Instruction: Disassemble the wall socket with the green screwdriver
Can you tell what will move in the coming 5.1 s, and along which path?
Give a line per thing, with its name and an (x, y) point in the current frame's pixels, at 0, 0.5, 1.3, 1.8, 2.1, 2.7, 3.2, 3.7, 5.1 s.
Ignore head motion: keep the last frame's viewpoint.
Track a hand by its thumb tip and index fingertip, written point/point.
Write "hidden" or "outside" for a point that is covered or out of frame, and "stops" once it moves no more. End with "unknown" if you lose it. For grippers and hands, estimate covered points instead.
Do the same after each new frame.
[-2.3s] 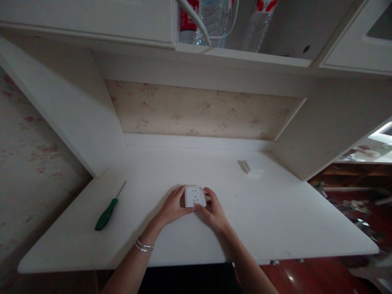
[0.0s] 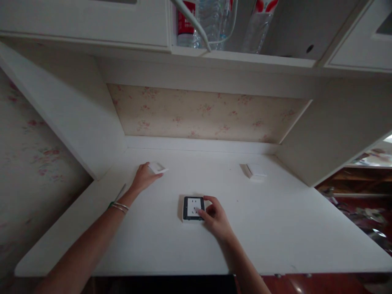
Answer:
green screwdriver: (118, 195) (115, 200) (110, 209) (172, 222) (198, 222) (219, 194) (205, 193) (201, 196) (204, 194)
white socket cover frame: (158, 167) (141, 158) (134, 161) stops
left hand: (164, 177)/(154, 164) (146, 162)/(132, 160) (115, 211)/(108, 215) (174, 217)/(177, 221) (192, 219)/(198, 228) (195, 222)/(191, 196) stops
right hand: (200, 211)/(204, 198) (206, 202)/(203, 202) (207, 212)/(204, 216) (172, 256)/(177, 221) (196, 232)/(199, 217) (232, 178)/(223, 188) (209, 180)/(205, 186) (197, 177)/(201, 183) (209, 197)/(203, 189)

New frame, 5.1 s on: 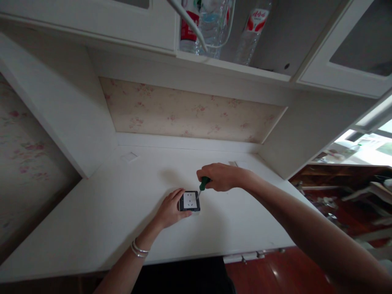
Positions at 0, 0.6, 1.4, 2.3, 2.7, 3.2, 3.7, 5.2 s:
right hand: (206, 187)/(201, 181) (203, 183)/(205, 180) (206, 187)/(196, 180) (201, 178)/(201, 172) (207, 183)/(202, 182) (200, 180)/(202, 179) (203, 180)/(201, 180) (199, 186)/(194, 175)

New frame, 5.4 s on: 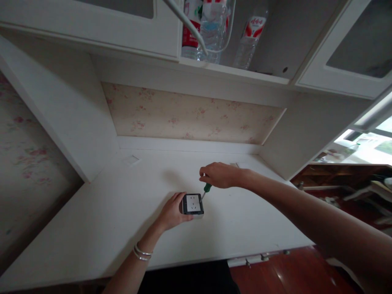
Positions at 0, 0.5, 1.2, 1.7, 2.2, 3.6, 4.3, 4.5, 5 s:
green screwdriver: (207, 187) (206, 185) (205, 183) (206, 185) (205, 185) (204, 188) (195, 186) (192, 186) (188, 189)
right hand: (201, 181)/(201, 178) (204, 188)/(196, 179) (204, 185)/(199, 179) (205, 183)/(200, 180) (205, 182)/(201, 179) (202, 185)/(201, 182) (199, 186)/(194, 182) (196, 187)/(191, 183) (183, 181)/(187, 181)

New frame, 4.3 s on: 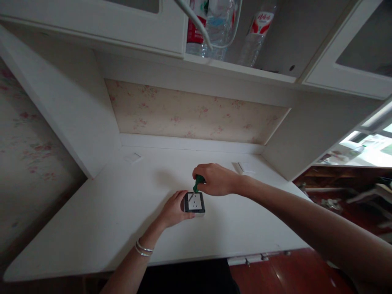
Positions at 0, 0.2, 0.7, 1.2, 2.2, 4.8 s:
green screwdriver: (197, 185) (194, 185) (190, 188) (189, 186) (190, 186) (184, 185)
right hand: (202, 184)/(196, 181) (198, 186)/(193, 182) (185, 180)/(189, 179) (185, 178)/(188, 177) (187, 178)/(189, 178) (182, 188)/(175, 183)

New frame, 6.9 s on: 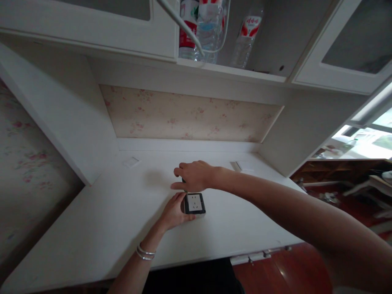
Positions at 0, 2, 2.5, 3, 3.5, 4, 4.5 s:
green screwdriver: (184, 183) (187, 182) (191, 186) (190, 187) (187, 186) (188, 186) (191, 190)
right hand: (179, 186)/(178, 178) (183, 186)/(183, 178) (187, 188)/(180, 178) (182, 183)/(183, 176) (188, 189)/(179, 183) (183, 191)/(184, 186) (191, 190)/(183, 188)

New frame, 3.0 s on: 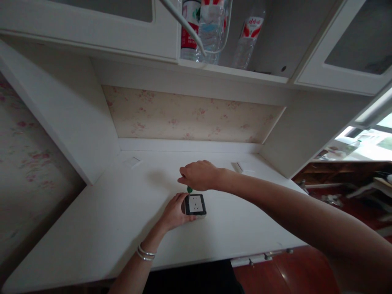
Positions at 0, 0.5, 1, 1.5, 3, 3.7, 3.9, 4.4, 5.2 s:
green screwdriver: (190, 188) (187, 186) (188, 187) (191, 190) (216, 207) (224, 212) stops
black-rimmed white socket module: (195, 204) (196, 204) (195, 205) (196, 206) (188, 194) stops
left hand: (195, 219)/(191, 195) (195, 219)/(191, 196) (196, 219)/(191, 195) (195, 218)/(191, 195) (190, 205)/(180, 185) (189, 206)/(179, 183) (187, 199)/(179, 183) (181, 194)/(184, 191) (181, 195)/(183, 191)
right hand: (182, 183)/(184, 177) (188, 190)/(180, 183) (183, 191)/(184, 186) (191, 191)/(183, 189) (219, 214)/(216, 210) (198, 196)/(195, 188) stops

